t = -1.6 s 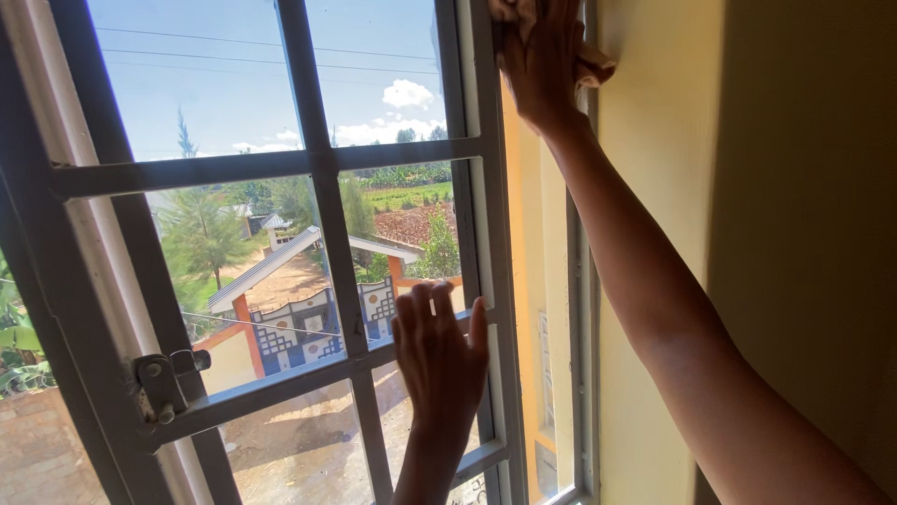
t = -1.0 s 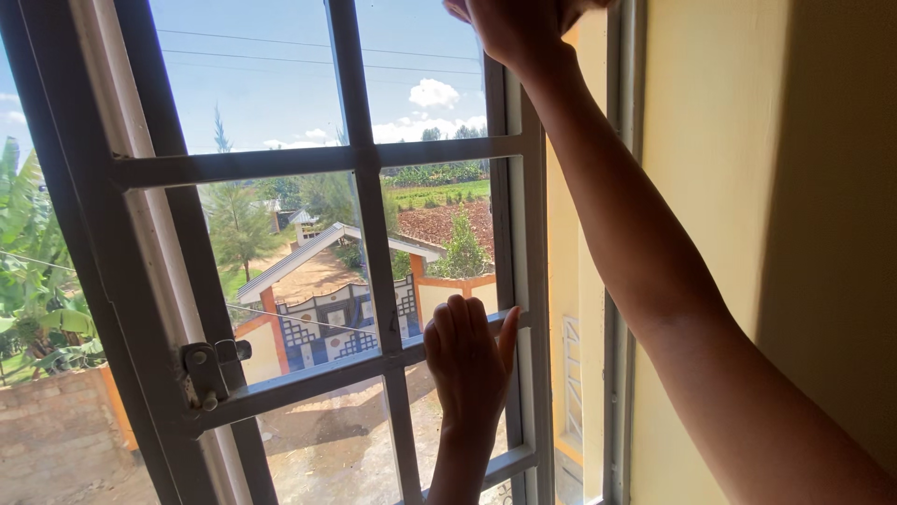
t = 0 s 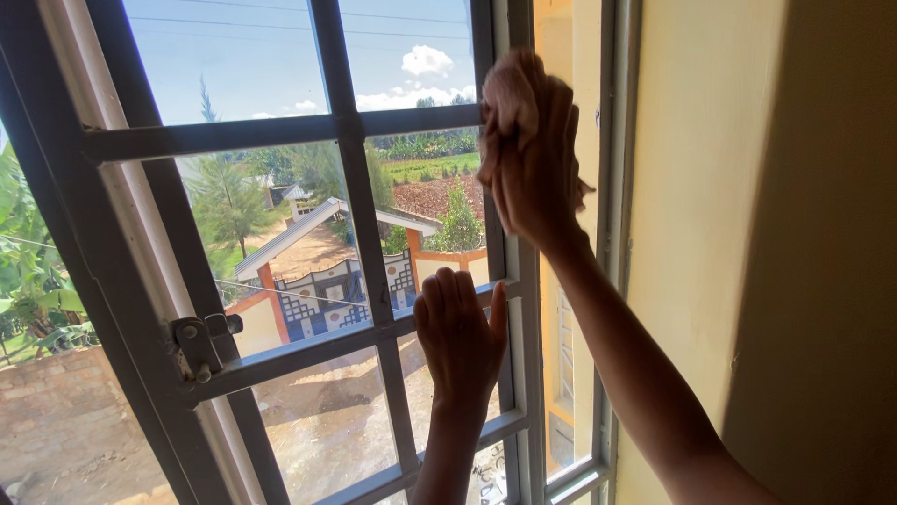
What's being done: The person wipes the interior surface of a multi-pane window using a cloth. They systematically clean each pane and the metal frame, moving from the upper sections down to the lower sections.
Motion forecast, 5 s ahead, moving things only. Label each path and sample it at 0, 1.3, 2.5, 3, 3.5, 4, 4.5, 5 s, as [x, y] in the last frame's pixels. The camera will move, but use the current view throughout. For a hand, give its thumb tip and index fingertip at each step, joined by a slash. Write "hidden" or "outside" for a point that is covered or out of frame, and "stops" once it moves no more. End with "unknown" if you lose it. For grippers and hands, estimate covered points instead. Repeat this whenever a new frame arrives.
pinkish-brown cloth: [521, 123] [512, 207] stops
right hand: [501, 129]/[522, 85] [482, 217]/[529, 158] stops

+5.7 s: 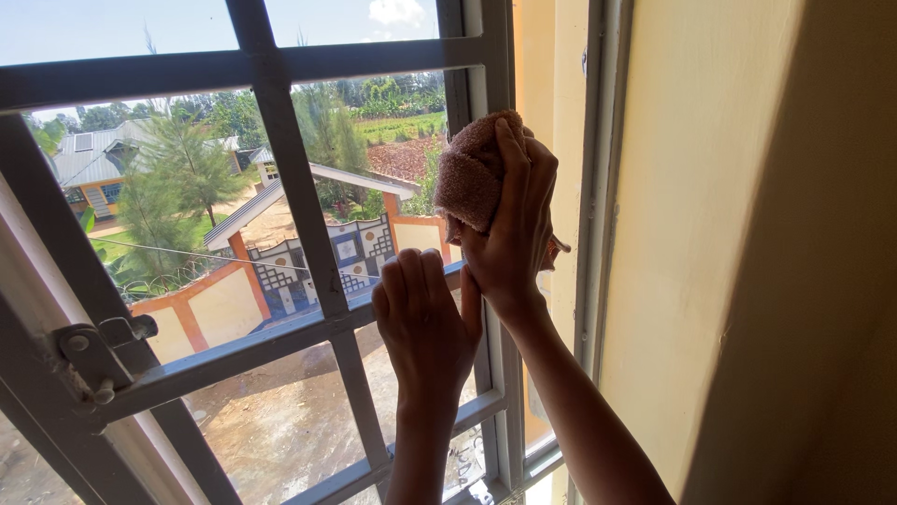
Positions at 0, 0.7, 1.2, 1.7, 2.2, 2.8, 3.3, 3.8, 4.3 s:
pinkish-brown cloth: [485, 182] [492, 203] [515, 327] [549, 100] [547, 392] [578, 326] [577, 81] [572, 286] [563, 452]
left hand: [469, 266]/[438, 272] [465, 268]/[439, 272] [454, 266]/[435, 280] [452, 268]/[433, 270] [451, 263]/[433, 279] [452, 263]/[432, 274] [453, 266]/[432, 274] [453, 261]/[430, 273] [457, 258]/[435, 267]
right hand: [447, 194]/[502, 124] [452, 213]/[506, 150] [496, 314]/[517, 271] [524, 170]/[534, 140] [523, 408]/[516, 368] [584, 322]/[598, 287] [511, 133]/[530, 107] [539, 274]/[570, 235] [541, 446]/[572, 409]

